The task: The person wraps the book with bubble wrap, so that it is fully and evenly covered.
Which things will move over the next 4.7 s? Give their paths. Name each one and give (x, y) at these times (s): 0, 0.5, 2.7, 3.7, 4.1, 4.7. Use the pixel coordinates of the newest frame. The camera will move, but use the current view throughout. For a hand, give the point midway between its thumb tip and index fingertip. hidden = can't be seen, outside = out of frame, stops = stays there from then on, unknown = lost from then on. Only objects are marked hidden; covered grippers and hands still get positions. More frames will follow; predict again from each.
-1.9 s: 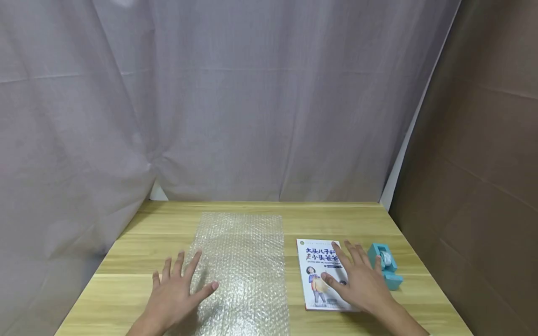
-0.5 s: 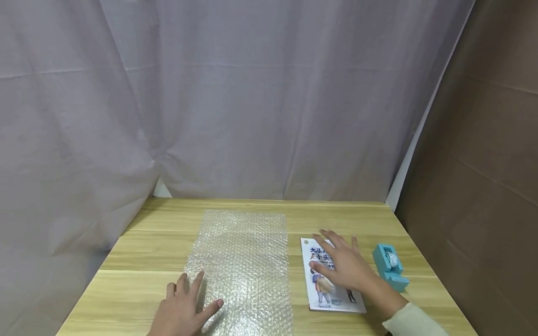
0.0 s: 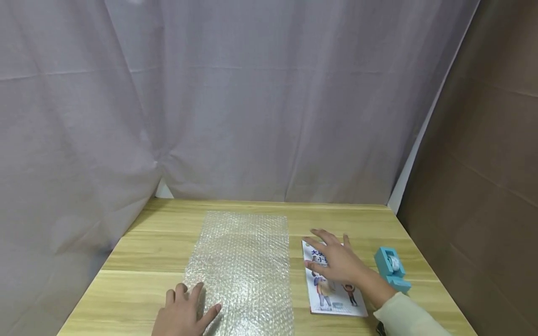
left hand: (222, 294) (223, 304) (222, 320) stops
right hand: (312, 248) (304, 247) (283, 243) stops

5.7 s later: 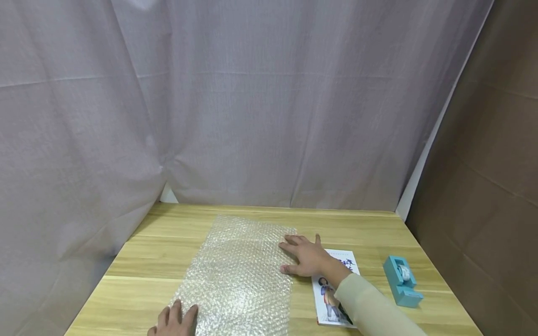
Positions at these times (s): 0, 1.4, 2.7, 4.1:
left hand: (216, 324) (199, 314) (198, 309) (194, 313)

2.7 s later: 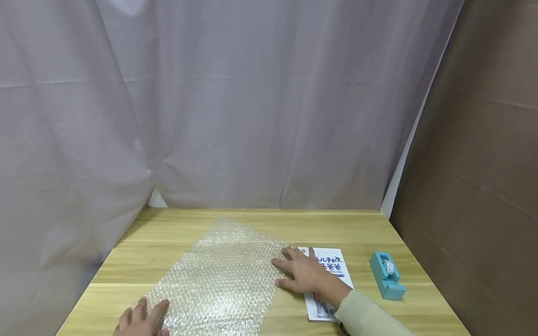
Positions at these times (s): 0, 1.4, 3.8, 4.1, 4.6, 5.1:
left hand: (182, 312) (178, 315) (170, 318) (177, 303) (207, 279) (225, 266)
right hand: (281, 268) (283, 267) (289, 261) (293, 256) (305, 249) (325, 248)

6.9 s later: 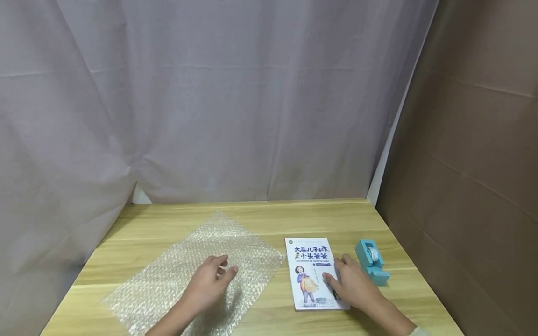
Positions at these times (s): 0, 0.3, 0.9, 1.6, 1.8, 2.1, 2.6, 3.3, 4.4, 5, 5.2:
left hand: (243, 260) (249, 260) (260, 261) (270, 264) (274, 265) (279, 272) (287, 278) (296, 284) (310, 287) (307, 274) (306, 273)
right hand: (337, 268) (338, 269) (338, 271) (339, 274) (339, 275) stops

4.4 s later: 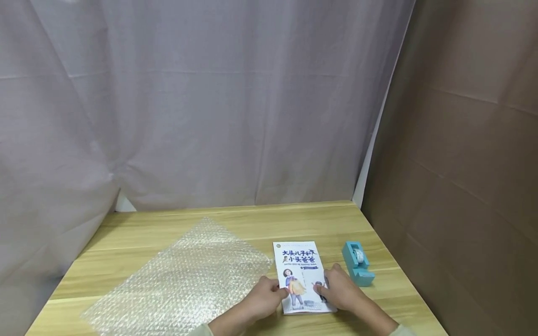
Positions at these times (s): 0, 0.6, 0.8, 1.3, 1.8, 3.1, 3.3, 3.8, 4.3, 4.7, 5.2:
white illustrated children's book: (301, 276) (302, 275) (302, 274) (303, 273) (302, 271) (301, 273) (300, 273) (294, 275) (284, 275) (277, 275) (270, 277)
left hand: (298, 290) (295, 277) (294, 276) (294, 276) (292, 275) (287, 276) (286, 274) (278, 276) (267, 278) (260, 278) (253, 276)
right hand: (327, 282) (326, 283) (325, 280) (328, 280) (330, 272) (332, 265) (332, 266) (328, 269) (318, 270) (311, 269) (303, 270)

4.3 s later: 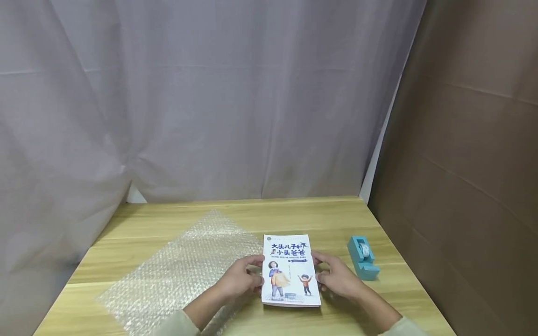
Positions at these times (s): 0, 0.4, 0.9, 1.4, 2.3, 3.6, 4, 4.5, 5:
white illustrated children's book: (289, 268) (282, 268) (275, 269) (268, 267) (256, 266) (239, 266) (233, 266) (227, 266) (222, 266)
left hand: (272, 270) (266, 270) (259, 268) (253, 265) (241, 265) (225, 262) (219, 263) (213, 263) (208, 263)
right hand: (322, 263) (315, 262) (308, 264) (302, 263) (290, 261) (273, 261) (267, 261) (261, 261) (256, 260)

